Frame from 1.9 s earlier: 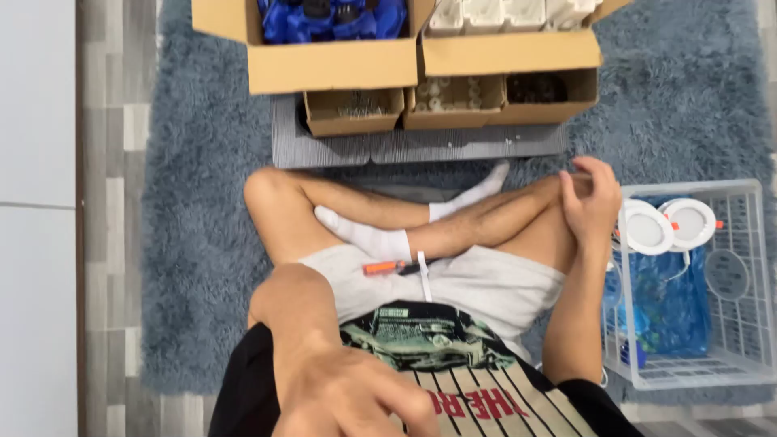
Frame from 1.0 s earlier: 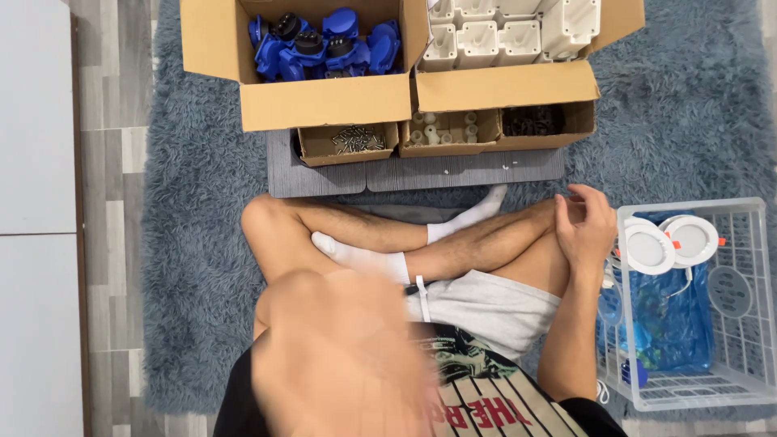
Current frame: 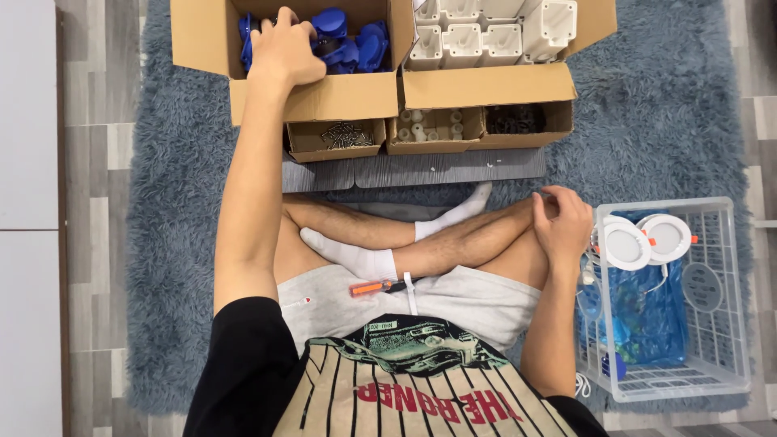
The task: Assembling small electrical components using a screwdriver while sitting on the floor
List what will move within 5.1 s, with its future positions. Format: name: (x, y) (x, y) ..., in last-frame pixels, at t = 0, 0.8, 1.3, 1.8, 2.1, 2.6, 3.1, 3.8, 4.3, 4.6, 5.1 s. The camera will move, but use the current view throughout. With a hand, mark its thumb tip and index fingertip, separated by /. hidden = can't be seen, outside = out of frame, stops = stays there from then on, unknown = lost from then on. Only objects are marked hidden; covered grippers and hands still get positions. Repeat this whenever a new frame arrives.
blue socket cap with black core: hidden (373, 191) (387, 194) (387, 192) (386, 190) (386, 192) (391, 189) (391, 189) (392, 191) (391, 183) (394, 189)
thin black gasket: hidden hidden hidden hidden hidden (536, 145) (420, 220) (404, 227) (394, 196) (392, 186) (394, 193)
left hand: (304, 66)/(308, 38) (394, 214)/(378, 179) (400, 210)/(393, 181) (400, 205)/(391, 176) (401, 205)/(390, 173) (401, 208)/(387, 175) (410, 231)/(415, 225) (390, 234)/(392, 232) (384, 199)/(387, 199) (382, 190)/(384, 189) (385, 194)/(387, 196)
right hand: (538, 197)/(544, 193) (508, 127)/(514, 138) (490, 116)/(517, 119) (517, 124)/(536, 114) (531, 119)/(530, 112) (539, 147)/(540, 134) (430, 217)/(426, 215) (417, 232)/(417, 228) (405, 199)/(407, 198) (403, 186)/(405, 187) (404, 192)/(404, 190)

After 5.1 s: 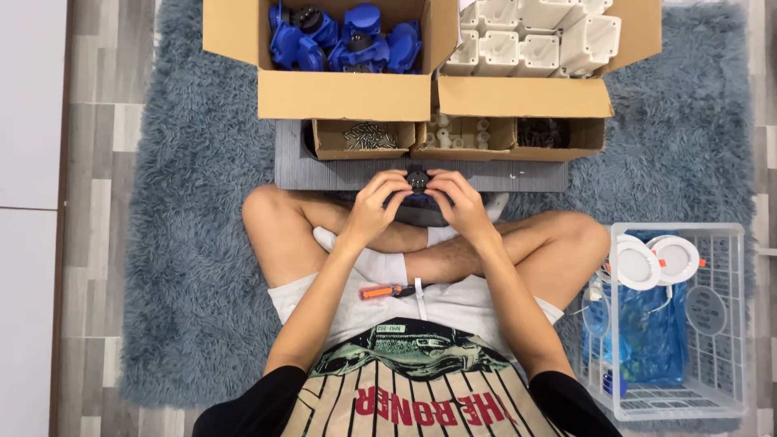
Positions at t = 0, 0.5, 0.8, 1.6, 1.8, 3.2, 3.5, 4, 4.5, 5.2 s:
blue socket cap with black core: (418, 183) (417, 186) (418, 186) (414, 184) (414, 186) (376, 206) (371, 211) (373, 211) (409, 228) (407, 230)
white plastic housing: (546, 11) (546, 11) (546, 11) (546, 11) (546, 11) hidden outside (460, 182) (430, 229) (428, 233)
left hand: (408, 187)/(410, 189) (408, 193)/(409, 195) (406, 194)/(409, 196) (416, 199)/(402, 172) (417, 203)/(403, 175) (389, 222)/(370, 190) (379, 229)/(366, 191) (380, 227)/(362, 188) (419, 246)/(415, 217) (418, 258)/(411, 218)
right hand: (427, 187)/(427, 185) (428, 191)/(429, 191) (430, 192)/(428, 193) (428, 194)/(427, 193) (428, 198)/(427, 197) outside outside (447, 195)/(474, 151) (412, 241)/(420, 206) (413, 244)/(419, 211)

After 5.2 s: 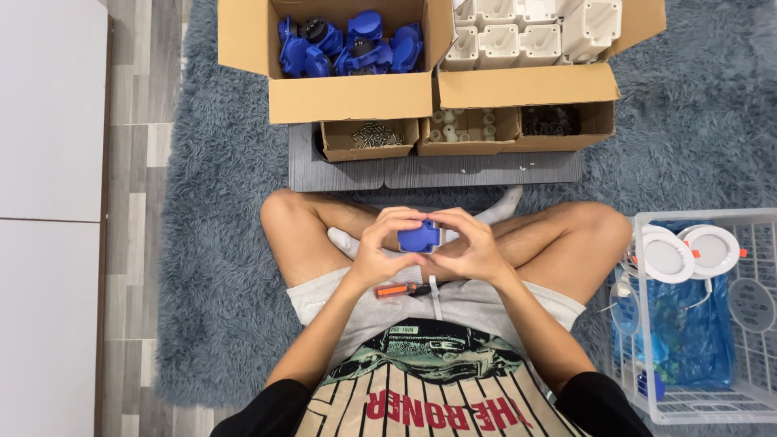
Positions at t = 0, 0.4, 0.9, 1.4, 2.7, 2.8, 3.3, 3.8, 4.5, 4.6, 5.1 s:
blue socket cap with black core: (418, 237) (385, 235) (384, 239) (385, 239) (387, 227) (388, 227) (409, 228) (411, 223) (409, 217) (399, 209) (412, 178)
white plastic housing: (436, 238) (399, 226) (397, 228) (399, 228) (397, 213) (397, 212) (409, 209) (412, 205) (410, 200) (406, 195) (402, 193)
small white cable gland: hidden hidden hidden hidden (415, 218) (417, 218) (434, 213) (436, 212) (434, 208) (422, 201) (430, 170)
orange-handled screwdriver: (402, 289) (402, 289) (402, 289) (402, 289) (402, 289) (402, 289) (402, 289) (402, 289) (402, 289) (402, 289) (384, 292)
left hand: (430, 263)/(422, 225) (401, 236)/(397, 205) (399, 238)/(397, 212) (397, 232)/(399, 213) (394, 215)/(393, 201) (397, 214)/(396, 200) (430, 231)/(413, 201) (431, 223)/(414, 194) (421, 212)/(412, 192) (411, 203)/(405, 187) (427, 195)/(409, 163)
right hand: (425, 251)/(429, 218) (408, 249)/(406, 208) (438, 128)/(452, 124) (434, 109)/(455, 109) (423, 224)/(420, 219) (424, 226)/(421, 221) (430, 215)/(430, 209) (437, 208)/(431, 207) (436, 208)/(434, 217) (432, 216)/(430, 222) (389, 301)/(382, 288)

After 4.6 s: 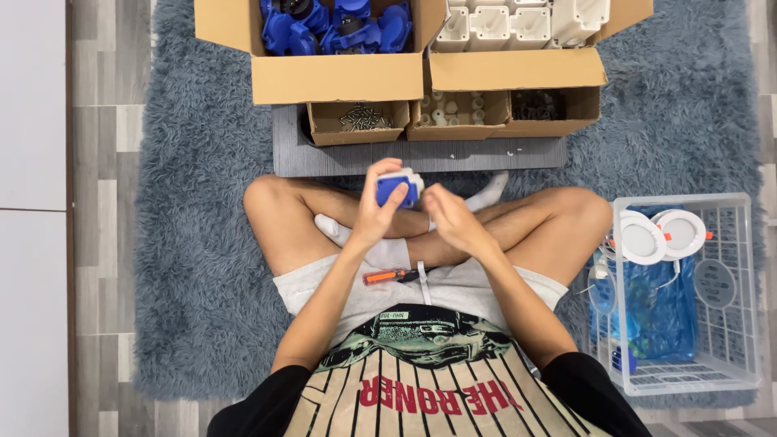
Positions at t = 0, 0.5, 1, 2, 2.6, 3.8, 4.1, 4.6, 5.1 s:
blue socket cap with black core: (395, 192) (407, 160) (406, 157) stops
small white cable gland: (418, 183) (425, 151) hidden hidden hidden hidden hidden hidden hidden
orange-handled screwdriver: (391, 276) (380, 277) (474, 202) (426, 114) (454, 110) (510, 104) (515, 100) (479, 106) (451, 100)
small metal screw: hidden hidden hidden hidden hidden (384, 126) (397, 141) (429, 148) hidden
left hand: (407, 186)/(400, 169) (422, 178)/(404, 144) (423, 171)/(399, 143) (394, 156)/(370, 132) (374, 130)/(363, 107) (384, 132)/(386, 120) (401, 147)/(398, 135) (423, 175)/(418, 145) (419, 171)/(415, 148)
right hand: (428, 198)/(426, 205) (383, 286)/(375, 273) (466, 214)/(456, 203) (429, 120)/(447, 97) (458, 110)/(488, 91) (525, 102)/(574, 68) (540, 89)/(610, 45) (489, 91)/(493, 92) (461, 111)/(452, 48)

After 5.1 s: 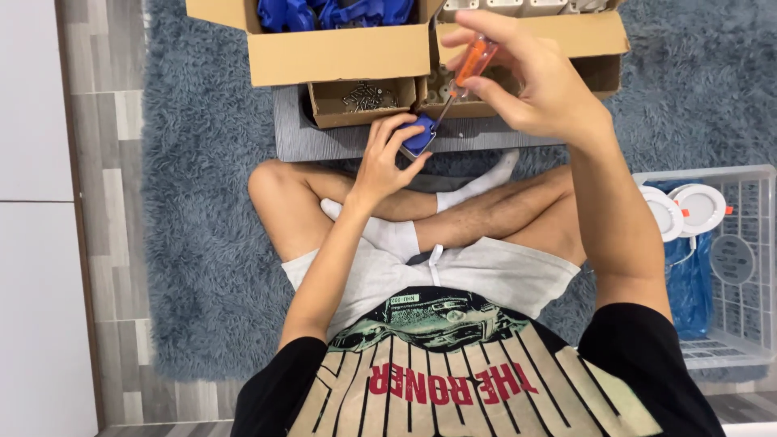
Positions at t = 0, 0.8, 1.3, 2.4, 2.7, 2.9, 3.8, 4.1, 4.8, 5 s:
orange-handled screwdriver: (464, 75) (464, 76) (464, 84) (458, 81) (456, 81) (456, 84) (452, 88) (450, 89) stops
right hand: (472, 87)/(464, 16) (454, 93)/(453, 25) (478, 94)/(444, 33) (435, 88)/(466, 65) (460, 88)/(451, 65) (458, 101)/(437, 34) (431, 96)/(429, 45) (456, 109)/(428, 33) (447, 108)/(440, 77) (450, 110)/(446, 79)

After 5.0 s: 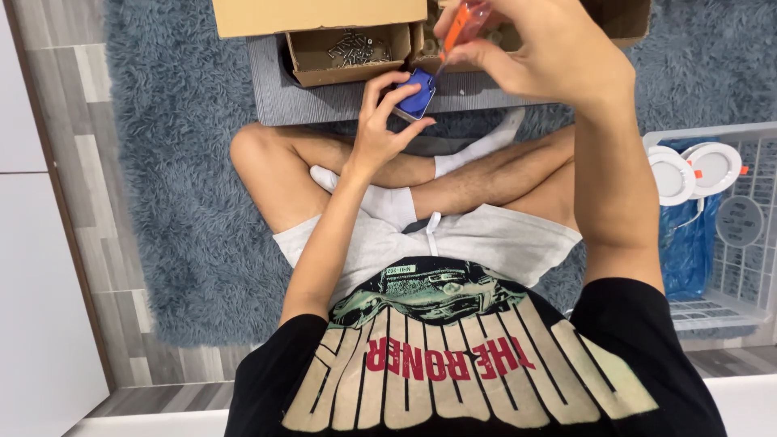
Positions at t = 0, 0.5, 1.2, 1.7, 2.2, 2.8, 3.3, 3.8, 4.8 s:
blue socket cap with black core: (415, 93) (410, 96) (391, 83) (407, 83) stops
orange-handled screwdriver: (459, 33) (510, 21) (381, 38) (496, 92) (507, 139) (508, 161) (503, 177) (505, 168) (499, 6)
small metal screw: hidden hidden hidden (346, 82) (375, 138) (380, 161) (372, 164) (380, 166) (429, 85)
left hand: (432, 122)/(417, 88) (433, 123)/(418, 88) (426, 108)/(399, 85) (359, 119)/(341, 87) (377, 144)/(377, 127) (374, 165)/(379, 151) (365, 161)/(371, 153) (377, 165)/(382, 156) (429, 97)/(413, 68)
right hand: (456, 53)/(453, 13) (514, 17)/outside (383, 48)/(382, 20) (538, 101)/(571, 86) (547, 145)/(575, 131) (547, 166)/(576, 152) (535, 185)/(563, 173) (532, 171)/(566, 152) outside

